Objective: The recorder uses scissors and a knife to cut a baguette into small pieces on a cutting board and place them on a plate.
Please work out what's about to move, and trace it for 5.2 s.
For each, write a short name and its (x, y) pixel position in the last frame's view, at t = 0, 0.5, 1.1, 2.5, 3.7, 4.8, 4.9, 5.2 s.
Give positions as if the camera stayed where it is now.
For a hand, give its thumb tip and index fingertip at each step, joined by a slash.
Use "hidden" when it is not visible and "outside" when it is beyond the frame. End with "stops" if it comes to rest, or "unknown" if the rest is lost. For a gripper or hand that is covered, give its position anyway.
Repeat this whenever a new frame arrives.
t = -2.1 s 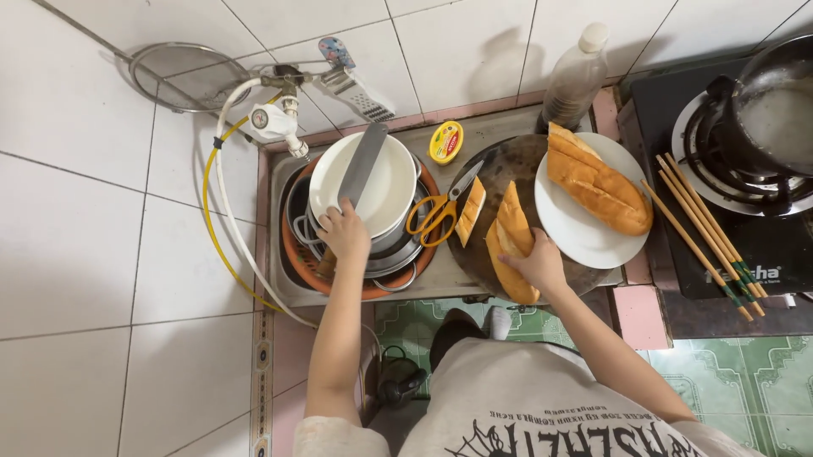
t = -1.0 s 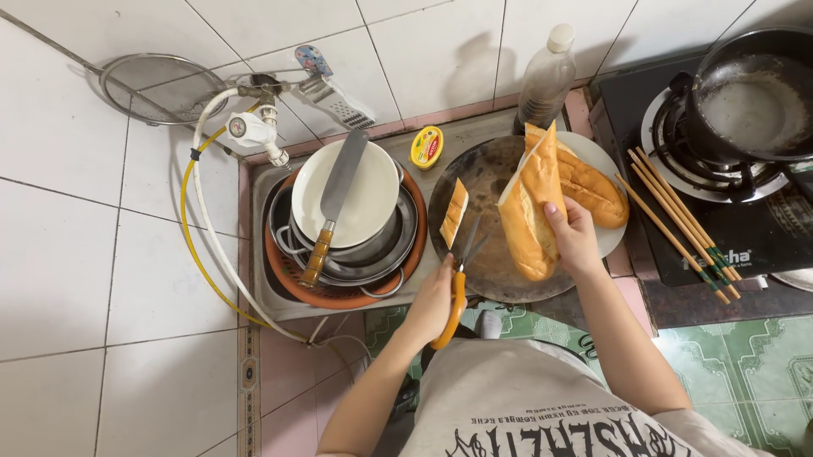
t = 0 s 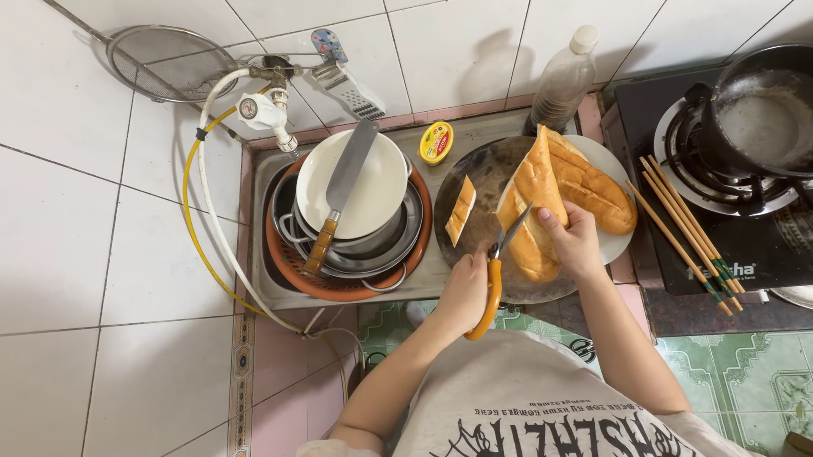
orange-handled scissors: (494, 268) (495, 269) (496, 264) (494, 251) (457, 223) (466, 282) stops
pale golden baguette half: (533, 212) (537, 214) (530, 220) (532, 243) (502, 219) (489, 200) stops
left hand: (487, 284)/(484, 241) (502, 275)/(495, 259) (495, 278)/(491, 242) (500, 270)/(499, 257) (486, 230)/(465, 207) (479, 299)/(452, 247) (477, 299)/(451, 247) (476, 295)/(459, 256)
right hand: (541, 212)/(536, 207) (543, 211)/(537, 208) (532, 220)/(530, 218) (523, 232)/(530, 238) (501, 216)/(502, 207) (491, 219)/(487, 206) stops

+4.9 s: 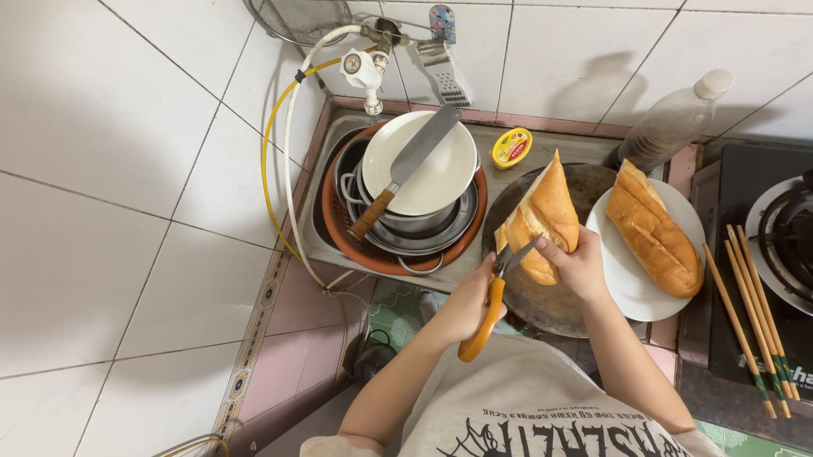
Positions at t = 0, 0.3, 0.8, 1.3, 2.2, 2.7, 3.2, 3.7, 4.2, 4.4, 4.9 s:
orange-handled scissors: (497, 288) (498, 284) (500, 280) (517, 274) (535, 269) (536, 277) (532, 277) (529, 276) (524, 272) (512, 274) (517, 292)
pale golden baguette half: (546, 222) (549, 220) (549, 222) (561, 227) (565, 255) (565, 280) (571, 292) (579, 294) (585, 284) (601, 261) (586, 225)
left hand: (501, 308)/(493, 252) (501, 304)/(498, 262) (499, 299)/(507, 260) (518, 285)/(529, 261) (541, 287)/(539, 272) (538, 301)/(546, 287) (534, 297)/(535, 290) (525, 298)/(530, 292) (529, 289)/(534, 280) (514, 296)/(524, 268) (517, 316)/(521, 266)
right hand: (540, 240)/(540, 227) (539, 238)/(541, 227) (576, 223)/(554, 226) (572, 230)/(563, 243) (568, 253)/(568, 268) (570, 267)/(564, 284) (570, 268)/(568, 289) (572, 271)/(573, 288) (575, 264)/(577, 283) (614, 252)/(606, 240) (579, 253)/(595, 218)

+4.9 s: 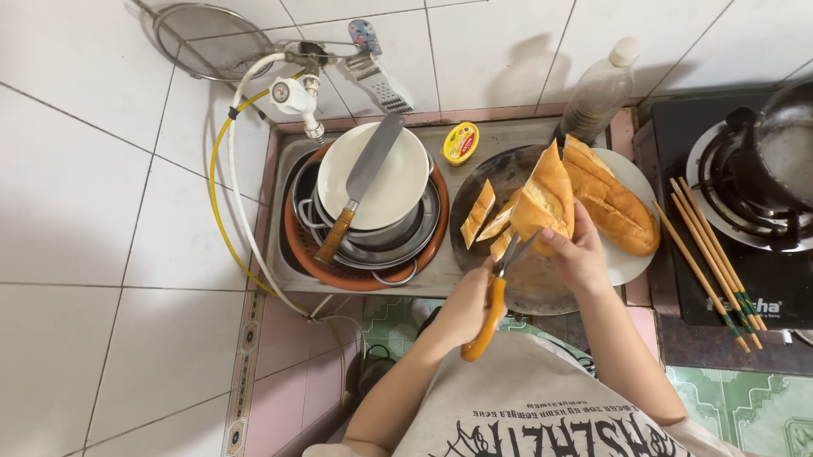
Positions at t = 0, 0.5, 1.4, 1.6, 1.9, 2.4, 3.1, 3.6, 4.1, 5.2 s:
orange-handled scissors: (497, 283) (509, 281) (515, 274) (517, 270) (518, 271) (518, 263) (517, 263) (515, 259) (517, 240) (523, 278)
pale golden baguette half: (545, 203) (547, 207) (545, 210) (548, 209) (551, 210) (542, 219) (537, 241) (543, 256) (557, 234) (574, 208)
left hand: (502, 307)/(495, 256) (513, 303)/(501, 250) (519, 294)/(517, 250) (519, 286)/(523, 254) (519, 285)/(524, 261) (522, 286)/(524, 268) (521, 284)/(515, 276) (522, 275)/(523, 271) (542, 259)/(530, 227) (526, 299)/(517, 243)
right hand: (545, 232)/(553, 194) (539, 235)/(558, 203) (565, 220)/(562, 215) (563, 223)/(563, 219) (567, 223)/(567, 222) (552, 230)/(554, 231) (544, 225)/(544, 233) (546, 227)/(544, 238) (564, 246)/(572, 215) (569, 239)/(575, 233)

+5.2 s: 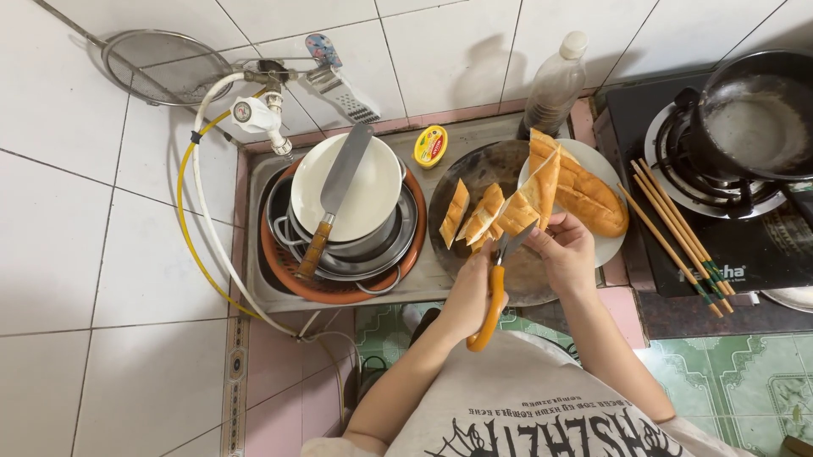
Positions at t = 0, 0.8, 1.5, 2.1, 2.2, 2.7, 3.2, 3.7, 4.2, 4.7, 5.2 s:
orange-handled scissors: (497, 273) (498, 274) (499, 275) (498, 274) (498, 274) (496, 273) (493, 276) (486, 264) (443, 266) (432, 207) (478, 159)
pale golden baguette half: (535, 198) (532, 203) (523, 209) (517, 214) (517, 214) (509, 225) (512, 235) (512, 240) (515, 240) (513, 246) (521, 258)
left hand: (502, 293)/(486, 239) (496, 279)/(511, 260) (503, 300)/(498, 251) (506, 293)/(507, 256) (505, 291)/(507, 264) (505, 290)/(501, 272) (498, 291)/(496, 279) (492, 274)/(493, 271) (455, 275)/(458, 251) (425, 220)/(423, 186) (464, 163)/(479, 142)
right hand: (535, 229)/(539, 223) (536, 231)/(540, 228) (540, 223)/(533, 217) (532, 225)/(526, 224) (531, 224)/(525, 225) (519, 227)/(515, 230) (516, 229)/(513, 236) (507, 228)/(508, 231) (518, 227)/(519, 231) (520, 236)/(510, 240) (526, 253)/(519, 250)

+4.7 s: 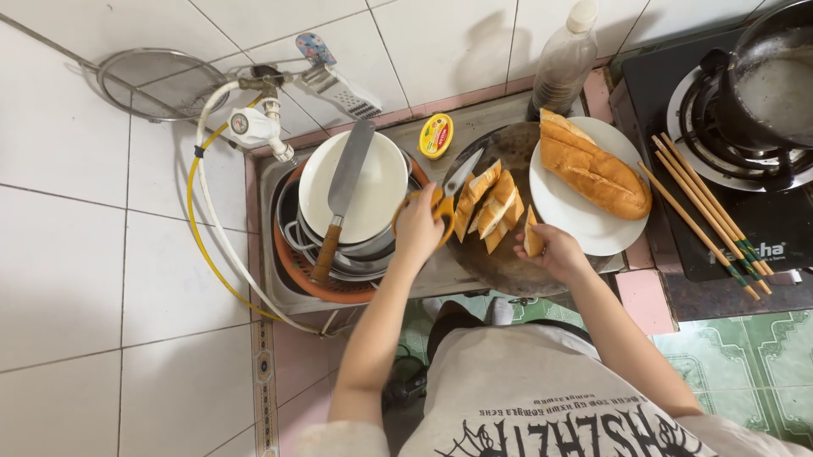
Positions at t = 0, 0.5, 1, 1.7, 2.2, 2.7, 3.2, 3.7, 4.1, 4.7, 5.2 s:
orange-handled scissors: (443, 201) (487, 145) (476, 149) (476, 149) (476, 149) (476, 149) (476, 149) (476, 149) (482, 146) (465, 143) (480, 271)
pale golden baguette half: (531, 235) (541, 247) (520, 220) (454, 210) hidden hidden hidden hidden hidden hidden hidden
darker scored baguette half: (593, 168) (593, 168) (593, 168) (568, 154) (586, 147) (648, 139) (767, 402) (716, 333) (645, 282) (604, 244) (583, 229)
wooden chopstick with green band: (699, 231) (699, 231) (699, 231) (699, 231) (660, 299) (660, 339) (738, 265) (736, 217) (714, 215) stops
left hand: (438, 219)/(432, 183) (473, 153)/(486, 129) (519, 237)/(514, 206) (446, 212)/(445, 199) (629, 294)/(649, 276) (637, 306)/(645, 298) (673, 212)/(690, 205) (672, 169)/(697, 157) (473, 151)/(474, 131) (450, 165)/(462, 119) (495, 281)/(490, 269)
right hand: (538, 224)/(528, 229) (546, 242)/(538, 239) (526, 224)/(527, 223) (546, 183)/(578, 129) (561, 174)/(583, 118) (615, 187)/(664, 119) (753, 451)/(763, 362) (676, 359)/(725, 304) (668, 253)/(624, 247) (602, 246)/(603, 232) (583, 231)/(583, 216)

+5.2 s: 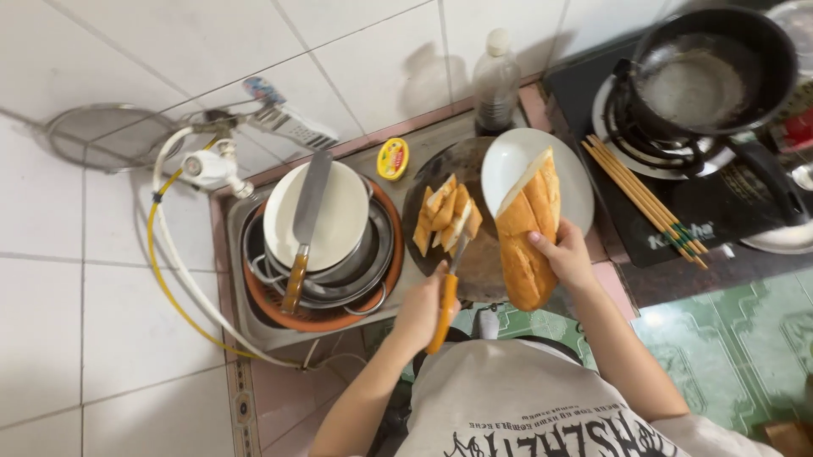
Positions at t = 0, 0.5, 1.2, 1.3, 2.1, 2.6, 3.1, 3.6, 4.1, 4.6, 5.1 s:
orange-handled scissors: (450, 282) (474, 288) (477, 286) (477, 286) (483, 278) (482, 277) (486, 269) (484, 264) (486, 253) (480, 247) (480, 244)
darker scored baguette half: (530, 231) (515, 240) (515, 240) (516, 240) (516, 239) (516, 237) (517, 242) (519, 250) (525, 248) (531, 250) (521, 244)
left hand: (455, 291)/(450, 279) (476, 312)/(462, 262) (475, 311)/(468, 269) (478, 310)/(470, 270) (483, 300)/(475, 260) (480, 296)/(474, 255) (485, 288)/(483, 279) (488, 283)/(482, 273) (488, 273)/(484, 255) (486, 266)/(486, 249) (511, 256)/(487, 234)
right hand: (530, 233)/(531, 219) (514, 246)/(513, 227) (509, 244)/(511, 229) (509, 242)/(510, 228) (506, 243)/(510, 229) (509, 229)/(509, 225) (505, 234)/(507, 231) (496, 243)/(514, 243) (502, 244)/(519, 240) (503, 246)/(514, 241) (517, 215)/(513, 215)

